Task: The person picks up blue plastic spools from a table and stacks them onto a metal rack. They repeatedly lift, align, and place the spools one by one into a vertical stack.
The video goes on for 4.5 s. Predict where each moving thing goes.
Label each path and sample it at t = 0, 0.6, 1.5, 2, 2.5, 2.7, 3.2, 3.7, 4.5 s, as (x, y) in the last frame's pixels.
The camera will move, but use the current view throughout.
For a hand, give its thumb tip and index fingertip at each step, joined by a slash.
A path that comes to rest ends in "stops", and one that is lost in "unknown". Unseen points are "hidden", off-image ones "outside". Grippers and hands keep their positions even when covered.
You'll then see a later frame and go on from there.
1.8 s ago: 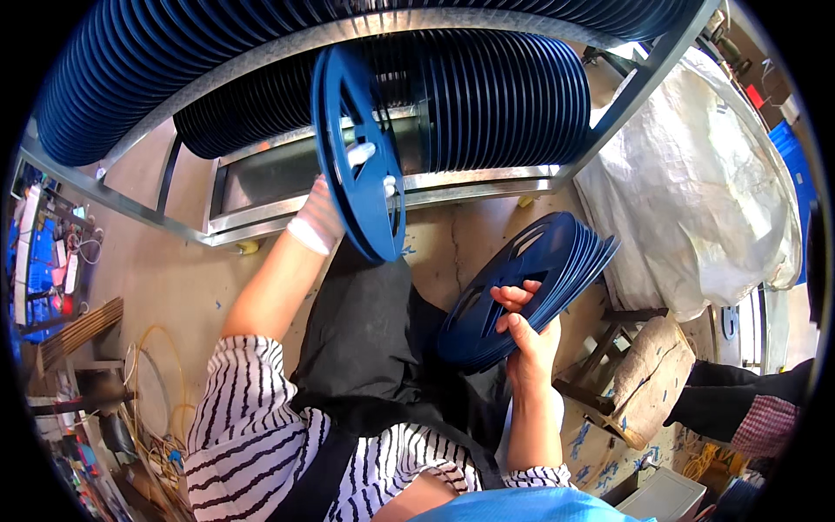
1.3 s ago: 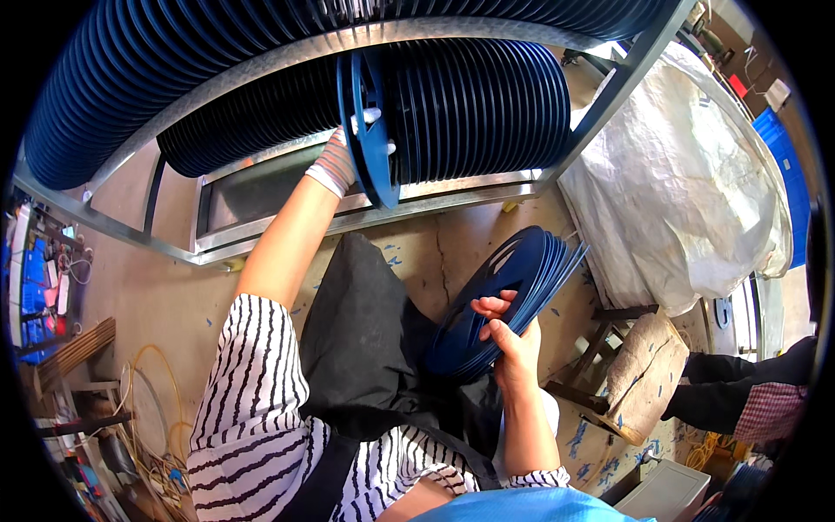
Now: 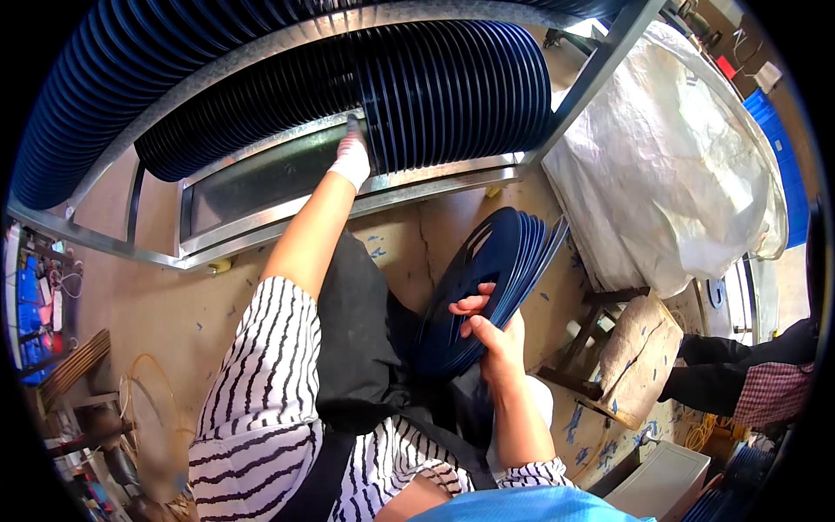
stack of blue plastic spools: (485, 292) (536, 264) (546, 275) (574, 308) (583, 295) (581, 294) (582, 295) (577, 294) (590, 317)
small bunch of blue plastic spools: hidden hidden hidden (439, 242) (444, 256) (440, 253) (387, 238) (466, 244) (442, 241)
left hand: (351, 112)/(378, 125) (402, 189)/(406, 168) (503, 291)/(477, 229) (422, 271)/(480, 269) (420, 256)/(481, 259) (401, 277)/(476, 275) (403, 269)/(432, 246) (490, 294)/(500, 268) (422, 271)/(483, 251)
right hand: (475, 316)/(483, 285) (633, 340)/(614, 304) (628, 348)/(600, 302) (624, 337)/(612, 310) (648, 378)/(637, 339) (645, 385)/(636, 346) (647, 384)/(635, 354) (549, 357)/(536, 309) (634, 347)/(618, 315)

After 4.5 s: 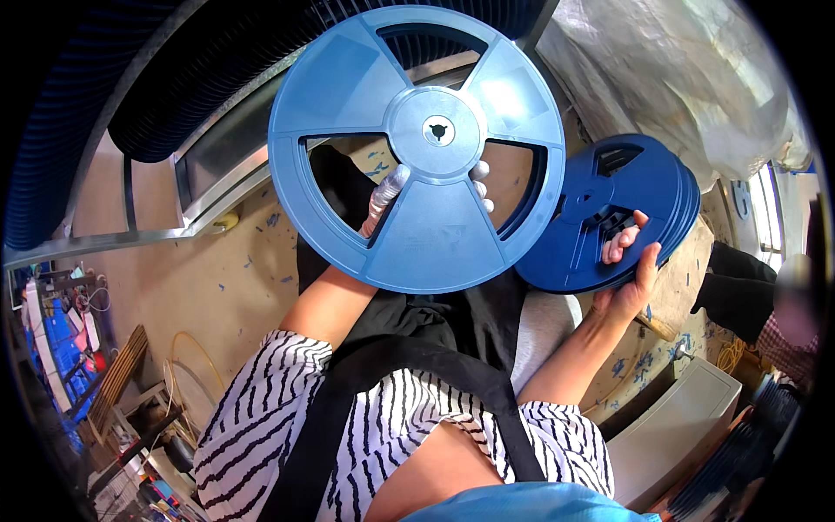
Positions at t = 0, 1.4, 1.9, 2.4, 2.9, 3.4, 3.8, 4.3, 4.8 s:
stack of blue plastic spools: (608, 213) (603, 190) (519, 169) (545, 183) (572, 212) (561, 210) (581, 206) (595, 216) (593, 213)
small bunch of blue plastic spools: (423, 144) (379, 154) (401, 144) (499, 173) (501, 173) (503, 174) (504, 174) (413, 152) (411, 144)
left hand: (404, 180)/(474, 148) (389, 182)/(428, 157) (479, 193)/(507, 193) (488, 187)/(519, 180) (401, 122)/(415, 87) (521, 208)/(515, 146) (498, 189)/(483, 137) (390, 171)/(457, 153) (363, 167)/(446, 146)
right hand: (660, 247)/(639, 210) (674, 294)/(669, 243) (460, 299)/(489, 226) (470, 285)/(498, 219) (669, 296)/(661, 239) (658, 279)/(645, 226) (619, 280)/(602, 222) (655, 287)/(641, 238) (667, 309)/(658, 265)

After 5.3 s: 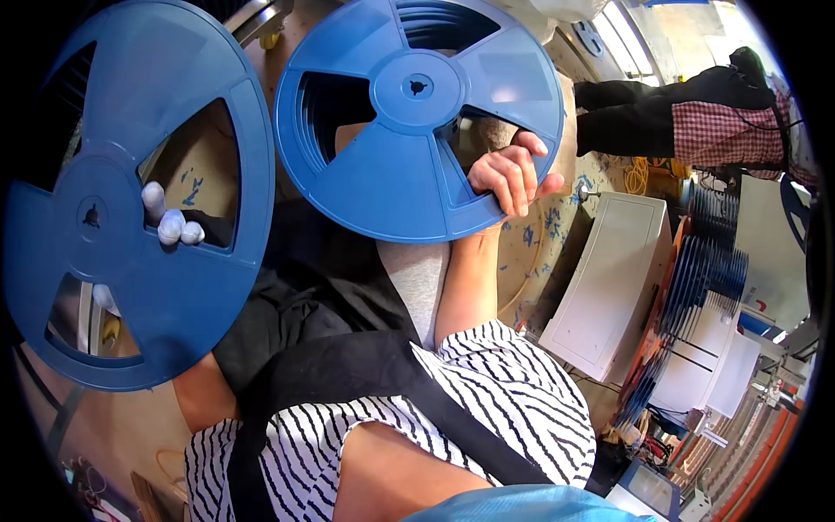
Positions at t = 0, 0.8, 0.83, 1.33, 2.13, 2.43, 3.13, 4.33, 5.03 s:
stack of blue plastic spools: (419, 107) (393, 103) (391, 103) (372, 104) (389, 130) (385, 131) (365, 132) (362, 87) (359, 99)
small bunch of blue plastic spools: (124, 202) (193, 151) (211, 142) (180, 153) (52, 269) (58, 162) (66, 123) hidden hidden
left hand: (107, 309)/(122, 190) (232, 186)/(217, 144) (248, 180)/(225, 137) (234, 185)/(261, 142) (48, 263)/(62, 227) (65, 153)/(76, 137) (62, 111)/(78, 102) (169, 132)/(160, 101) (191, 126)/(188, 95)
right hand: (564, 180)/(546, 152) (553, 178)/(519, 153) (547, 178)/(508, 151) (416, 162)/(360, 109) (471, 115)/(433, 82) (457, 111)/(425, 85) (422, 109)/(395, 88) (545, 141)/(515, 114) (539, 140)/(509, 113)

